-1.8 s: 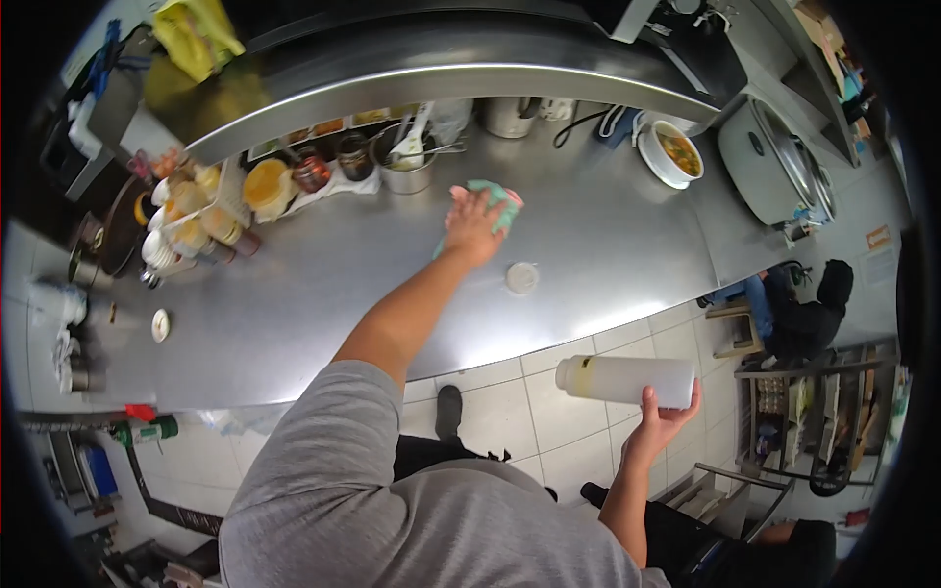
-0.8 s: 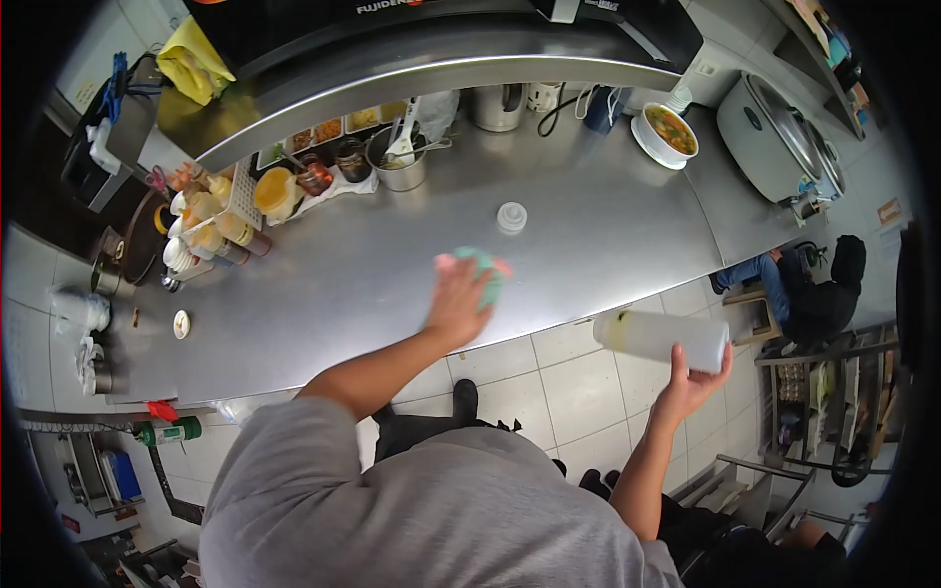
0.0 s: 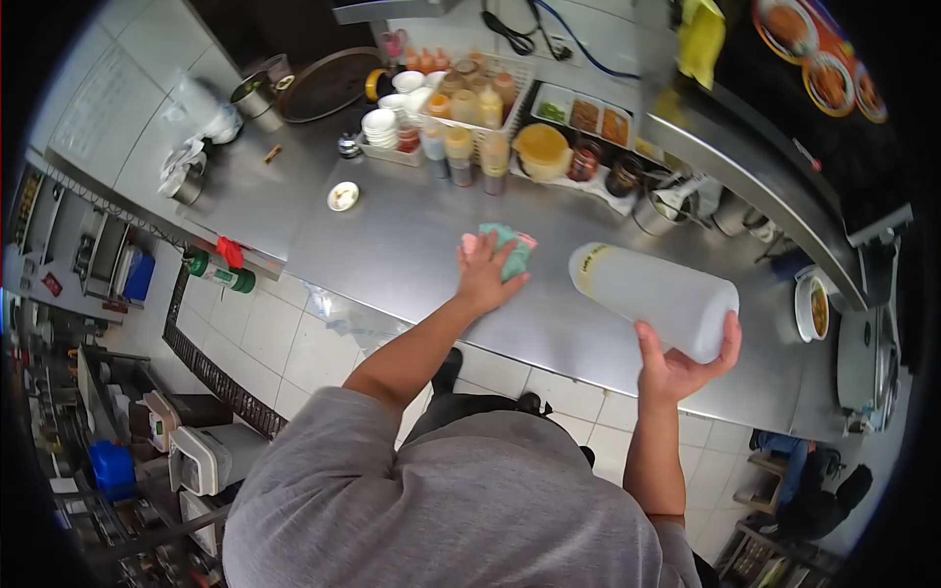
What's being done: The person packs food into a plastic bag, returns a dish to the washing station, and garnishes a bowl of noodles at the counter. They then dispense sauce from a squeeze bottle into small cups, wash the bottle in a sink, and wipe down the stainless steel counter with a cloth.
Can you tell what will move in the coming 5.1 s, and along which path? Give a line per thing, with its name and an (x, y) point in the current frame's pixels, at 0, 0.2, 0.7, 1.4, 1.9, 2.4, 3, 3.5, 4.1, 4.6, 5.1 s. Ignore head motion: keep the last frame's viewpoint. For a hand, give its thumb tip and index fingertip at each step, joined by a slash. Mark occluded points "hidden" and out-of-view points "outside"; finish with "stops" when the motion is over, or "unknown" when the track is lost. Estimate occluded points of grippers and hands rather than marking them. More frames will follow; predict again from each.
green and pink cloth: (501, 250) (476, 264) (476, 264) (476, 264) (471, 257) (403, 198) (335, 148) (421, 275) (302, 136) (264, 211) (247, 278)
large translucent squeeze bottle: (654, 298) (528, 262) (561, 214) (618, 266) stops
small white sauce-stained dish: (343, 196) (343, 196) (342, 187) (299, 184) (299, 184) (299, 184) (299, 184) (260, 196) (222, 211) (232, 184) (304, 162)
chrome service bell: (350, 146) (350, 146) (350, 146) (350, 146) (350, 146) (355, 143) (326, 127) (358, 144) stops
left hand: (516, 276)/(508, 243) (442, 224)/(426, 195) (346, 205)/(321, 168) (345, 170)/(312, 150) (375, 210)/(360, 179) (346, 150)/(341, 127) (313, 126)/(310, 120) (311, 167)/(309, 132) (223, 214)/(214, 189) (230, 190)/(224, 161) (294, 170)/(296, 138)
right hand: (641, 325)/(729, 317) (500, 282)/(554, 255) (499, 218)/(562, 199) (584, 252)/(642, 243) (463, 250)/(492, 221) (391, 193)/(407, 170) (331, 156)/(339, 137) (407, 264)/(428, 253) (298, 138)/(306, 121) (265, 211)/(258, 204) (247, 271)/(239, 264)

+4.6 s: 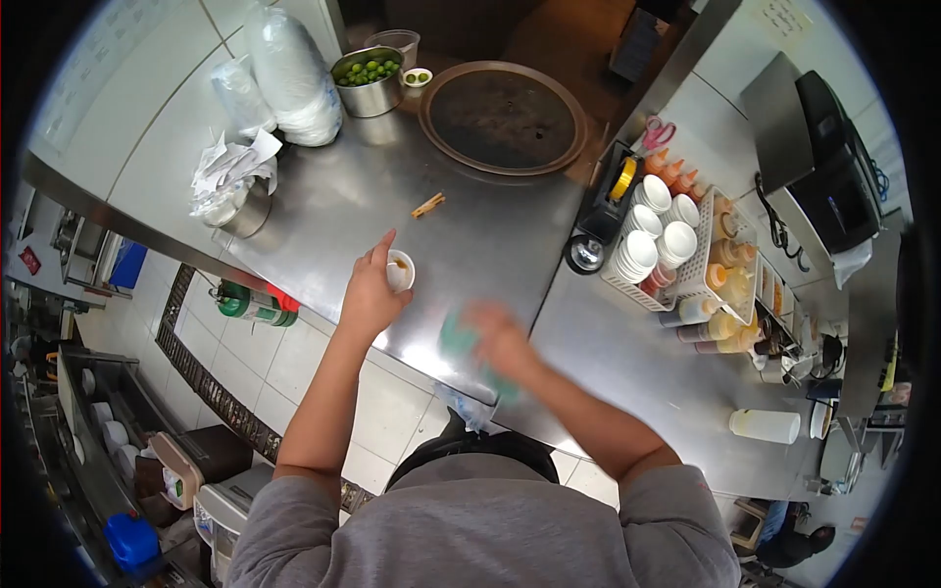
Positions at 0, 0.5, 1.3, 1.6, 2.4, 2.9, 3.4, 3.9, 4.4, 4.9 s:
green and pink cloth: (473, 343) (444, 438) (465, 285) (427, 179) (454, 264) (385, 303) (505, 337) (559, 190) (537, 244) (374, 155)
small white sauce-stained dish: (396, 272) (518, 260) (537, 256) (537, 256) (537, 256) (537, 256) (535, 257) (415, 218) (337, 237) (255, 301)
wooden clothespin: (428, 204) (428, 204) (398, 203) (283, 255) (322, 236) (315, 240) (529, 245) (392, 211) (313, 234) (233, 300)
left hand: (408, 294)/(391, 232) (519, 281)/(522, 226) (389, 212)/(387, 205) (282, 261)/(280, 250) (313, 244)/(313, 231) (316, 245)/(316, 240) (520, 246)/(513, 241) (401, 210)/(390, 211) (321, 234)/(315, 240) (239, 295)/(236, 302)
right hand: (475, 342)/(461, 327) (453, 435)/(432, 421) (444, 301)/(458, 273) (394, 177)/(418, 158) (419, 255)/(435, 241) (365, 317)/(370, 293) (476, 332)/(503, 318) (564, 172)/(580, 156) (523, 222)/(542, 207) (344, 148)/(362, 137)

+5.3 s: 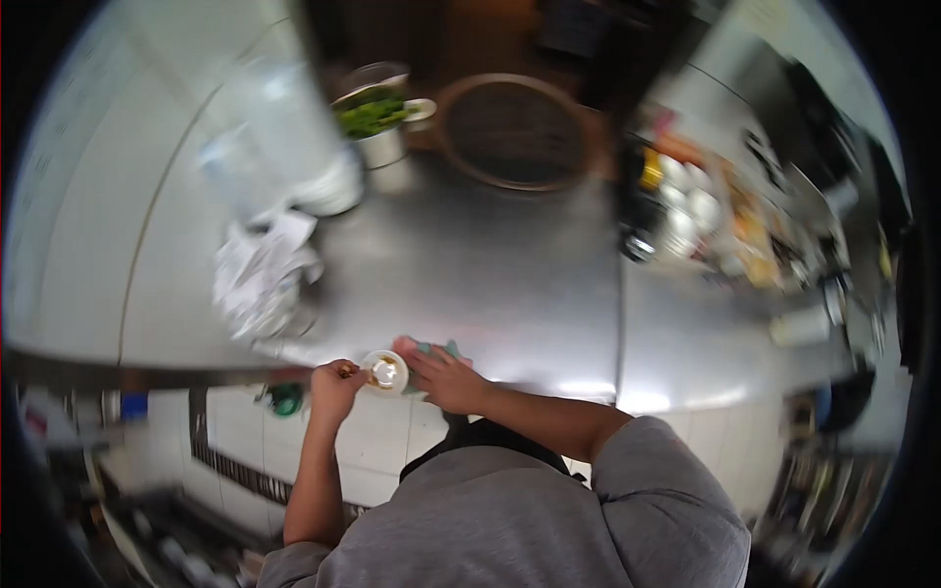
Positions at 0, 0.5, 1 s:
green and pink cloth: (432, 362) (717, 429) (721, 373)
small white sauce-stained dish: (384, 372) (620, 349) (696, 323)
wooden clothespin: (350, 370) (611, 320) (728, 311)
left hand: (367, 374)/(362, 380) (613, 336)/(602, 329) (733, 320)/(721, 305)
right hand: (428, 391)/(404, 371) (718, 442)/(729, 433) (723, 461)/(733, 447)

